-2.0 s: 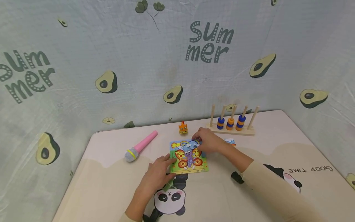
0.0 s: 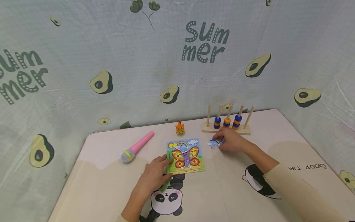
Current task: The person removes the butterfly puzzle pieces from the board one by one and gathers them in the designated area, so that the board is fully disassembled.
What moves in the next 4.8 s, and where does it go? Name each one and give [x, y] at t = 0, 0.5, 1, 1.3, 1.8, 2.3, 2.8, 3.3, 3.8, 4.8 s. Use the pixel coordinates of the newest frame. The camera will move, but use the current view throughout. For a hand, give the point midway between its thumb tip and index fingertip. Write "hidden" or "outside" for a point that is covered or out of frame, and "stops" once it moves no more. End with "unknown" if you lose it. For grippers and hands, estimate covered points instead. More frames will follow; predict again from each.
blue rainbow puzzle piece: [215, 143] [215, 143] [218, 143] [220, 143] [224, 142] [219, 142] stops
right hand: [213, 144] [214, 144] [216, 143] [219, 143] [222, 142] [218, 142] [217, 141] [192, 143] [173, 148] [179, 147]

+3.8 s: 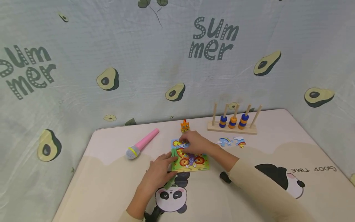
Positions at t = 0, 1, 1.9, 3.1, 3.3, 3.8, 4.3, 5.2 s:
yellow sun puzzle piece: [177, 144] [181, 144] [210, 141] stops
right hand: [178, 146] [184, 145] [207, 141] [205, 141] [196, 144] [177, 155] stops

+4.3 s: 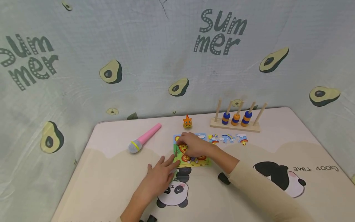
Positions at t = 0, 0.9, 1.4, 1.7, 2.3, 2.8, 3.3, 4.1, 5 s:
wing and tree puzzle piece: [181, 149] [181, 149] [182, 148] [182, 148] [190, 146] [206, 147] [217, 149] stops
right hand: [178, 150] [179, 150] [178, 150] [177, 151] [185, 149] [201, 149] [212, 150] stops

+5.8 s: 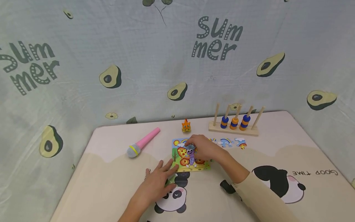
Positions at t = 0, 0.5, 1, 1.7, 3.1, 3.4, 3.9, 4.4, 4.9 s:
purple butterfly face puzzle piece: [190, 152] [190, 151] [190, 151] [190, 150] [220, 149] [225, 151] [228, 153] stops
right hand: [187, 152] [186, 153] [186, 153] [185, 154] [217, 150] [222, 151] [225, 154] stops

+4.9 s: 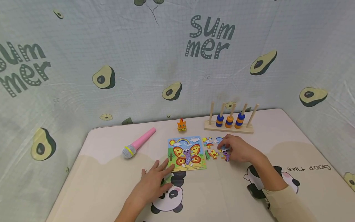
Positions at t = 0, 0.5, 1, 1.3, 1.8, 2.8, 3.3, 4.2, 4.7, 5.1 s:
yellow spotted wing puzzle piece: [196, 150] [196, 150] [196, 150] [196, 150] [195, 150] [194, 151] [195, 151] [208, 148] [224, 148] [233, 149]
right hand: [222, 153] [220, 152] [202, 153] [192, 154] [191, 154] [190, 155] [190, 155] [204, 151] [220, 150] [230, 150]

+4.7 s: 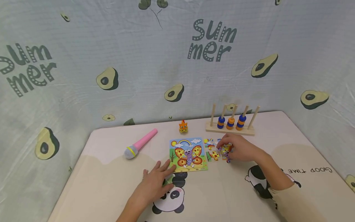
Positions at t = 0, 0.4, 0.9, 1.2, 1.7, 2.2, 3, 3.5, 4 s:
yellow spotted wing puzzle piece: [226, 149] [235, 150] [239, 152] stops
right hand: [221, 151] [231, 152] [235, 154] [236, 155] [236, 156] [237, 156] [227, 154] [199, 161] [179, 162]

